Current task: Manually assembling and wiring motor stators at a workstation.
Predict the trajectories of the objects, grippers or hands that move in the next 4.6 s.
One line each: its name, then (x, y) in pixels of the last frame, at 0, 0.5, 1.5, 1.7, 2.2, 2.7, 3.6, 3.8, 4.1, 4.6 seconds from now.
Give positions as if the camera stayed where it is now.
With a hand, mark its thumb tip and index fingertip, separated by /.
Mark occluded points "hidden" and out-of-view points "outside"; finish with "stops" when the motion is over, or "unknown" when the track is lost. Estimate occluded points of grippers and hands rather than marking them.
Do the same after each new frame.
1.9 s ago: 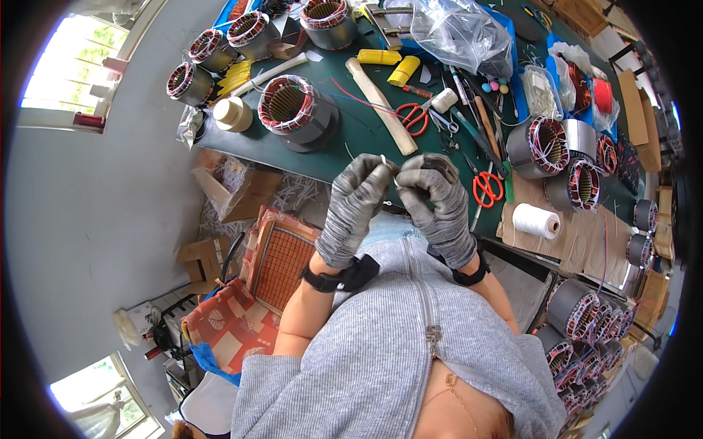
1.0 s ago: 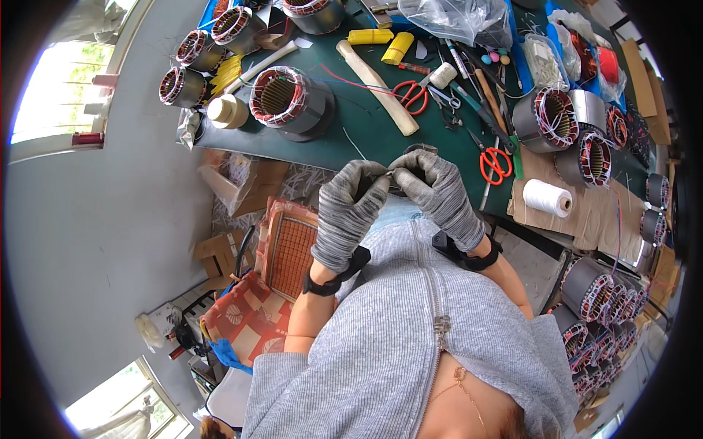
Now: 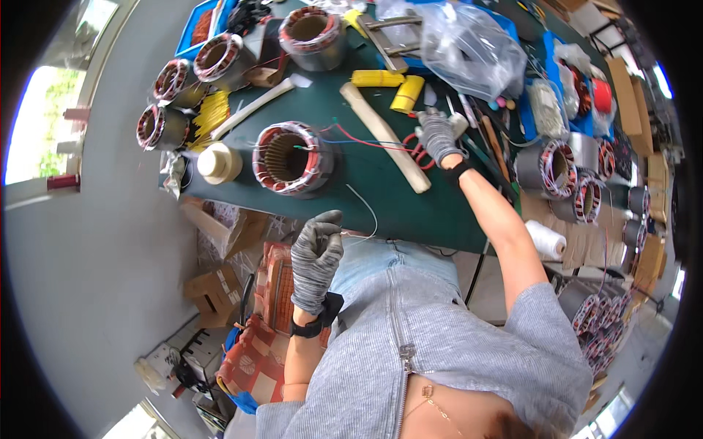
white lacing cord with needle: (362, 234) (293, 244) (309, 333) (310, 330) (308, 325) (311, 319) (314, 312) stops
red lighter: (415, 114) (399, 121) (323, 294) (323, 301) stops
left hand: (336, 235)/(337, 232) (285, 259)/(291, 241) (312, 337)/(307, 337) (313, 335)/(308, 336) (312, 329)/(306, 330) (314, 324)/(309, 324) (319, 317)/(312, 316) stops
right hand: (414, 131)/(415, 125) (395, 141)/(391, 133) (304, 304)/(334, 314) (302, 306)/(337, 314) (298, 306)/(335, 313) (303, 308)/(327, 313) (307, 311)/(330, 309) (310, 307)/(330, 306) (320, 311)/(331, 306) (312, 305)/(327, 308)

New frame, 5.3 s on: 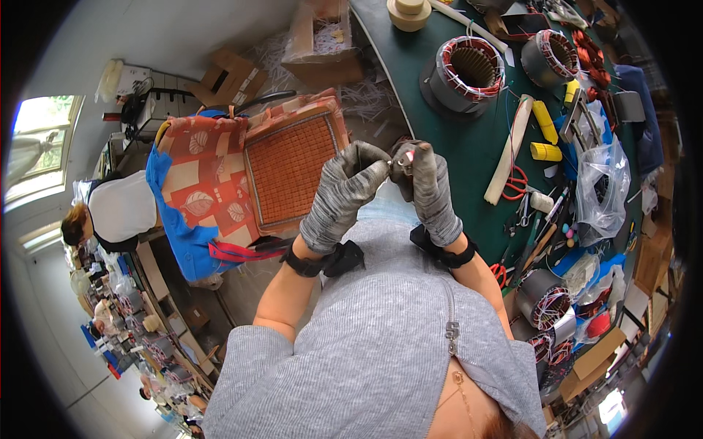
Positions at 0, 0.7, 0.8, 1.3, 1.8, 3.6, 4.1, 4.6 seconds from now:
white lacing cord with needle: (390, 164) (443, 173) (449, 181) (445, 202) (388, 231) (266, 319) (425, 203) hidden
red lighter: (404, 160) hidden hidden hidden hidden (531, 176) stops
chair with orange patterned cover: (248, 179) (248, 179) (248, 179) (244, 173) (324, 222) (289, 235) (347, 165) (347, 165)
left hand: (385, 167)/(388, 163) (452, 151)/(457, 123) (425, 153)/(434, 135) (280, 233)/(284, 228) (222, 83)/(230, 89) (249, 18)/(256, 19) (352, 107)/(383, 101) (332, 49)/(374, 65)
right hand: (414, 142)/(394, 174) (469, 171)/(466, 164) (523, 183)/(518, 176) (495, 245)/(492, 242) (367, 270)/(366, 276) (286, 364)/(280, 367) (388, 166)/(394, 159) (327, 88)/(339, 70)

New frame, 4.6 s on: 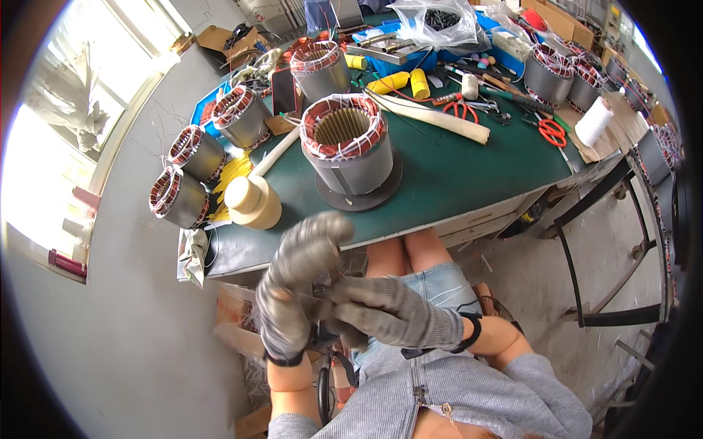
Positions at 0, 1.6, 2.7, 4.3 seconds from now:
white lacing cord with needle: hidden (416, 202) (378, 187) (417, 243)
left hand: (286, 288)/(331, 234) (357, 110)/(354, 91) (338, 150)/(355, 131) (355, 180)/(369, 163)
right hand: (347, 326)/(321, 302) (429, 213)/(427, 230) (373, 186)/(385, 209) (563, 259)/(563, 251)

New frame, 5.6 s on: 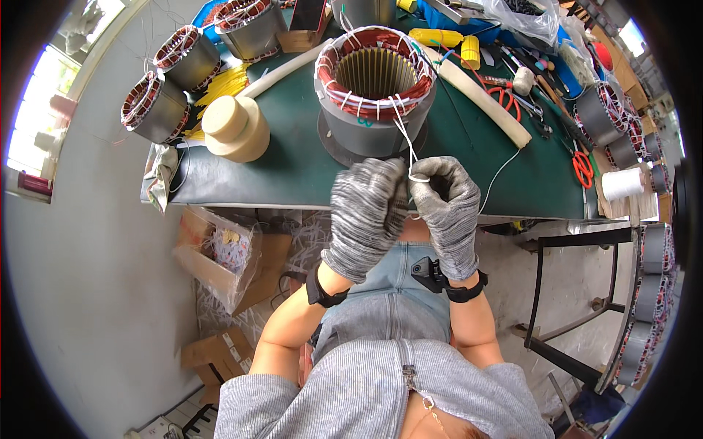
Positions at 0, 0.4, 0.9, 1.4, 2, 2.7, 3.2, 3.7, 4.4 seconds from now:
white lacing cord with needle: (413, 165) (406, 172) (414, 147) (394, 188) (411, 221) (421, 179) (431, 171) (430, 171) (383, 227)
left hand: (398, 186)/(400, 163) (401, 183)/(399, 174) (383, 105)/(385, 88) (394, 110)/(391, 96) (388, 100)/(382, 91) (393, 124)/(397, 89) (395, 123)/(399, 95) (403, 126)/(400, 97) (358, 117)/(356, 94)
right hand: (413, 179)/(415, 171) (419, 197)/(407, 188) (423, 162)/(425, 144) (444, 139)/(439, 155) (424, 139)/(414, 153) (405, 150)/(406, 152) (421, 116)/(419, 122) (414, 122)/(422, 125) (527, 231)/(540, 225)

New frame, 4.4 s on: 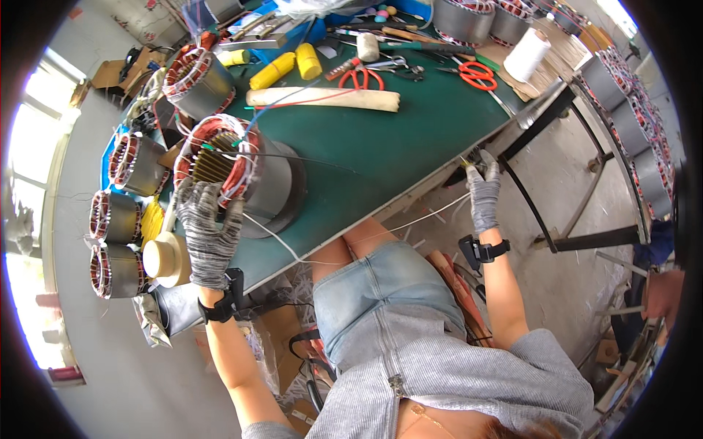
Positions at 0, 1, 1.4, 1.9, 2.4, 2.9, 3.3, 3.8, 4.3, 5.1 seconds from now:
white lacing cord with needle: (330, 261) (300, 260) stops
left hand: (236, 201)/(220, 188) (226, 150)/(219, 142) (262, 141)/(242, 131) (246, 164)/(231, 159) (223, 182)/(216, 167) (252, 193)/(243, 179) (264, 191)/(249, 184) (265, 182)/(257, 186) (230, 178)/(222, 172) (239, 192)/(235, 197)
right hand: (468, 169)/(478, 155) (334, 157)/(318, 142) (293, 109)/(285, 97) (282, 113)/(278, 98) (270, 182)/(259, 176) (270, 179)/(265, 164) (270, 176)/(270, 160) (304, 186)/(299, 193) (260, 159)/(242, 151) (270, 170)/(243, 179)

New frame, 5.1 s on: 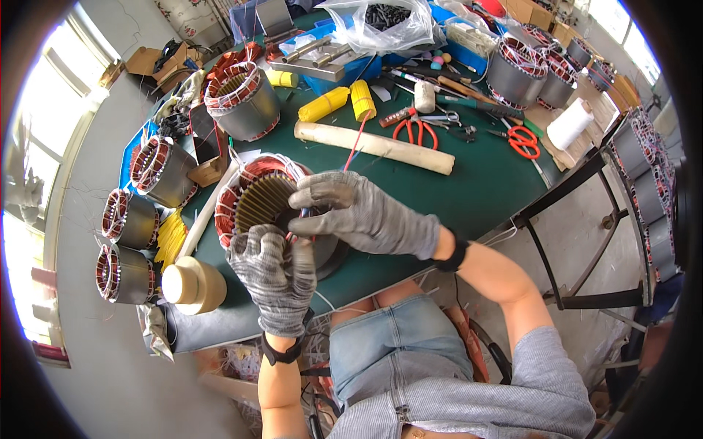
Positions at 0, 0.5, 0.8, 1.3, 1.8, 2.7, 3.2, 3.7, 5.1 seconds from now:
stator with copper windings and red, blue and black leads: (275, 212) (272, 215) (288, 227) (292, 225) (280, 218) (282, 215) (276, 212) (270, 216) (271, 227)
left hand: (290, 241)/(286, 247) (304, 255)/(299, 272) (340, 275)/(323, 278) (330, 268)/(315, 271) (315, 264)/(304, 273) (324, 262)/(309, 272) (313, 252)/(303, 270) (295, 237)/(281, 250) (252, 286)/(241, 279)
right hand: (326, 224)/(299, 230) (404, 98)/(395, 94) (327, 92)/(326, 92) (306, 93)/(307, 94) (353, 45)/(344, 47) (399, 29)/(403, 24) (390, 14)/(397, 15) (392, 159)/(388, 163) (305, 209)/(295, 206)

